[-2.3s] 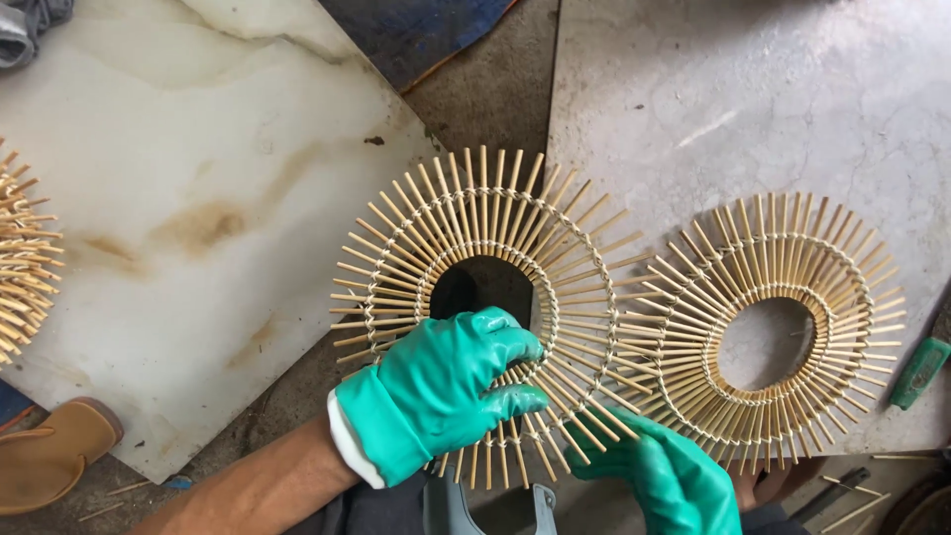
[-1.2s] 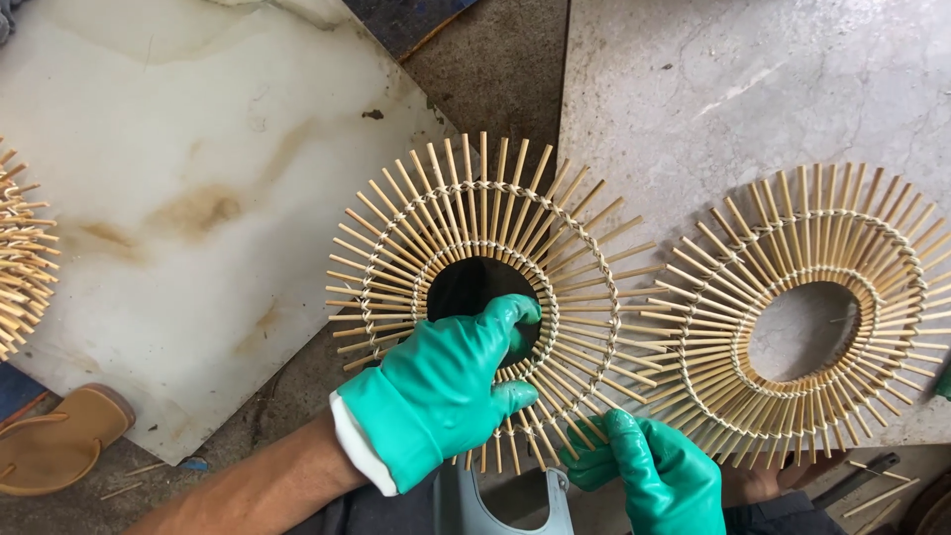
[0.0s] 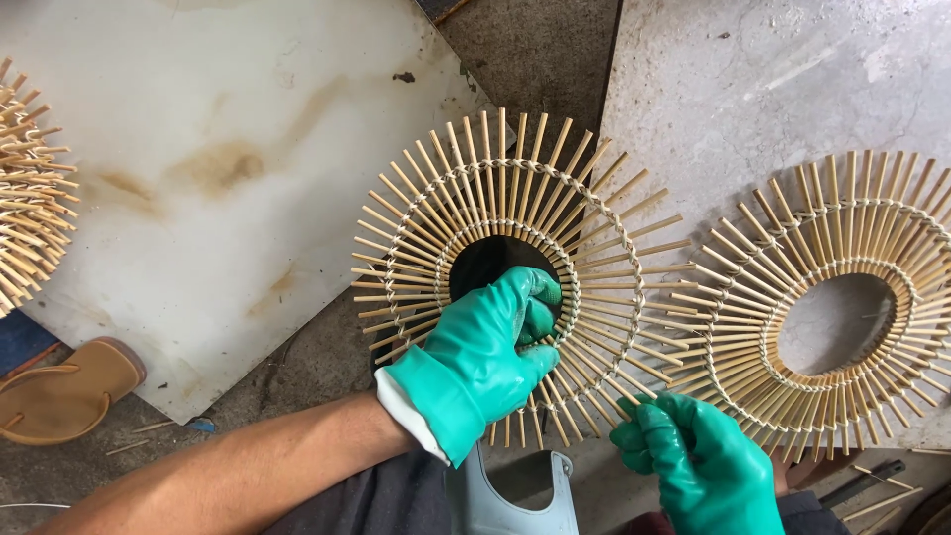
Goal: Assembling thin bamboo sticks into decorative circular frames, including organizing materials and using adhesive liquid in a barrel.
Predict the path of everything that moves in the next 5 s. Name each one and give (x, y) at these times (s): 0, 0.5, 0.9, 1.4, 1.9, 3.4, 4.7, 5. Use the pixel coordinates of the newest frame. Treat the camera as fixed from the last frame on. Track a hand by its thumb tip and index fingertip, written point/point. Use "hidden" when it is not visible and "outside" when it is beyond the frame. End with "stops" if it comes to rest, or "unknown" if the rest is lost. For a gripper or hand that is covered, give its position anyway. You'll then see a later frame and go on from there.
left hand: (552, 351)/(551, 298) (551, 363)/(550, 295) (551, 351)/(552, 319) (545, 349)/(547, 317) (542, 359)/(542, 340) (539, 354)/(536, 329) (527, 326)/(559, 308) (530, 322)/(550, 317)
right hand: (652, 422)/(647, 407) (649, 410)/(643, 401) (648, 426)/(653, 410) (645, 402)/(630, 405) (639, 403)/(615, 416) (624, 412)/(620, 401) (636, 408)/(626, 398) (639, 406)/(627, 397)

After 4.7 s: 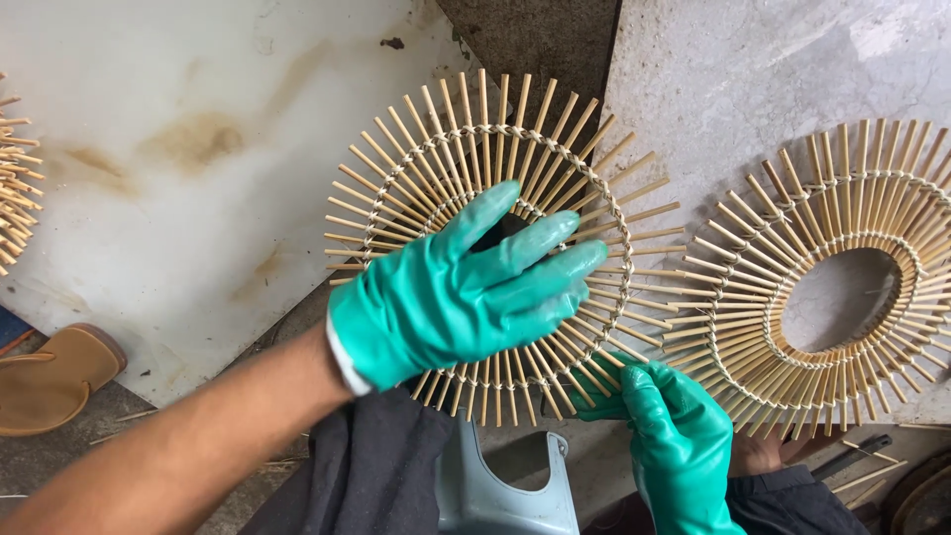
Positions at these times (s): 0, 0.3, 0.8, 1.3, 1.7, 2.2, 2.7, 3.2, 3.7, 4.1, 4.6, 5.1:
left hand: (530, 297)/(564, 277) (533, 293)/(553, 288) (532, 297)/(552, 294) (529, 298)/(552, 293) (531, 296)/(553, 290) (537, 300)/(552, 292) (527, 330)/(519, 294) (535, 330)/(526, 308) (531, 335)/(519, 307) (527, 330)/(522, 303) (532, 331)/(526, 298) (536, 330)/(522, 308)
right hand: (637, 383)/(626, 373) (640, 380)/(627, 372) (640, 379)/(622, 371) (639, 377)/(623, 369) (622, 378)/(606, 385) (621, 379)/(608, 383) (624, 374)/(608, 374) (627, 371)/(613, 389) (624, 370)/(612, 389) (622, 364)/(607, 389) (622, 367)/(609, 380) (625, 372)/(614, 389)

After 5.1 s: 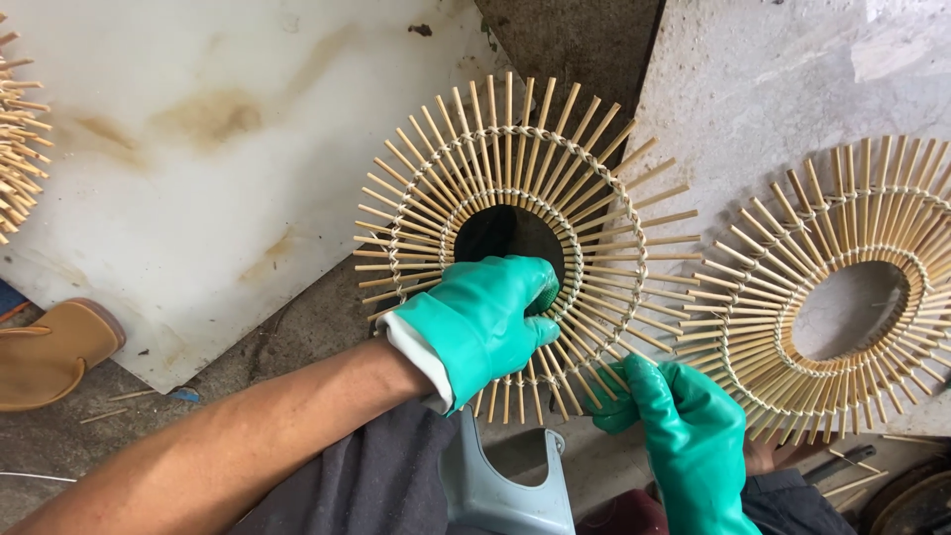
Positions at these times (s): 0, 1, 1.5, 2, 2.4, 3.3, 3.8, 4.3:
left hand: (555, 325)/(540, 302) (539, 340)/(535, 291) (511, 327)/(525, 280) (505, 328)/(527, 297) (508, 329)/(527, 296) (508, 328)/(539, 285) stops
right hand: (636, 370)/(623, 386) (619, 383)/(601, 376) (618, 380)/(601, 375) (621, 379)/(604, 374) (620, 385)/(603, 378) (642, 373)/(630, 366) (640, 370)/(626, 361) (653, 356)/(642, 344)

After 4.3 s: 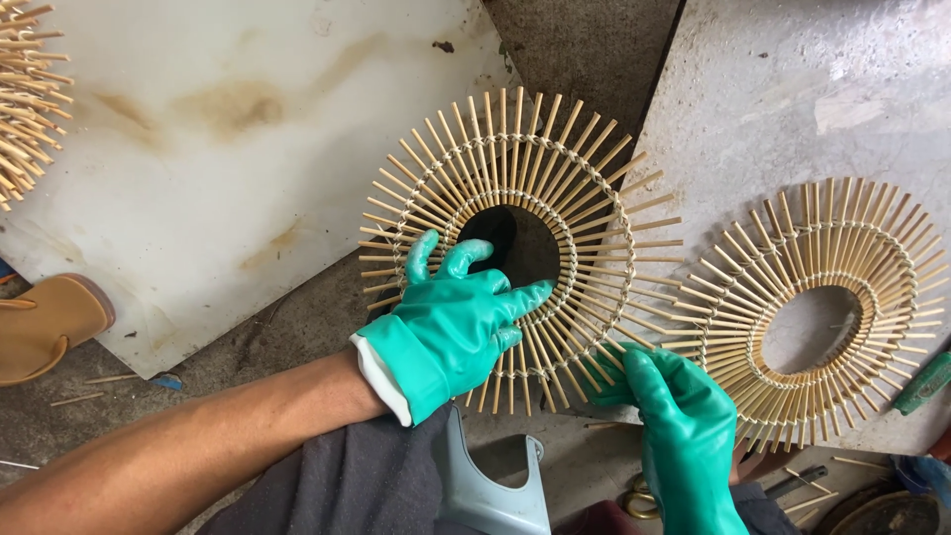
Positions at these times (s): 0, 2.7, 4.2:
circular bamboo stick frame: (508, 254) outside outside
left hand: (510, 334)/(544, 293) outside unknown
right hand: (640, 366)/(629, 356) (672, 302)/(641, 284) (825, 494)/(791, 463)

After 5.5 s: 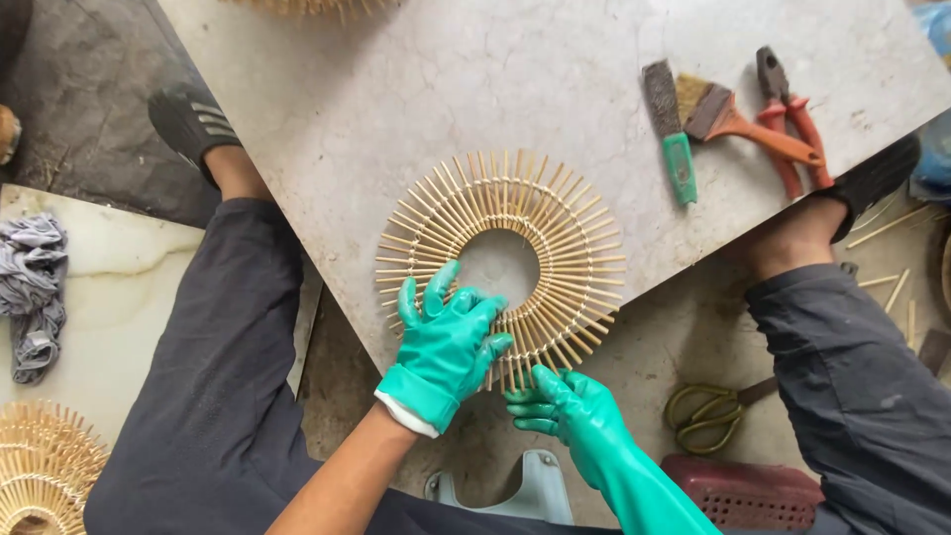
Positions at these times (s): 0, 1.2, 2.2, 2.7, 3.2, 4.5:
left hand: (504, 342)/(502, 304) (498, 350)/(506, 313) (507, 350)/(515, 318) (500, 356)/(511, 316) (487, 352)/(504, 321) (506, 352)/(509, 306)

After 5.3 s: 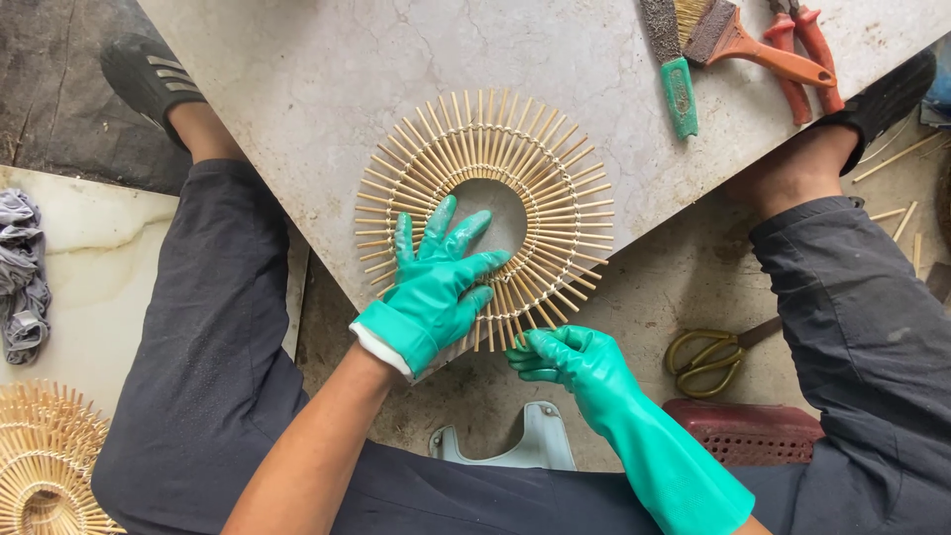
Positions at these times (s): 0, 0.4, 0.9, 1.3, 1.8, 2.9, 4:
circular bamboo stick frame: (484, 220) (485, 221) (498, 230) (487, 230) (481, 230) (474, 238) (476, 238)
left hand: (487, 296)/(506, 258) (498, 297)/(504, 263) (508, 304)/(517, 271) (473, 296)/(489, 281) (494, 298)/(509, 262) (475, 303)/(490, 279) (502, 303)/(508, 267)

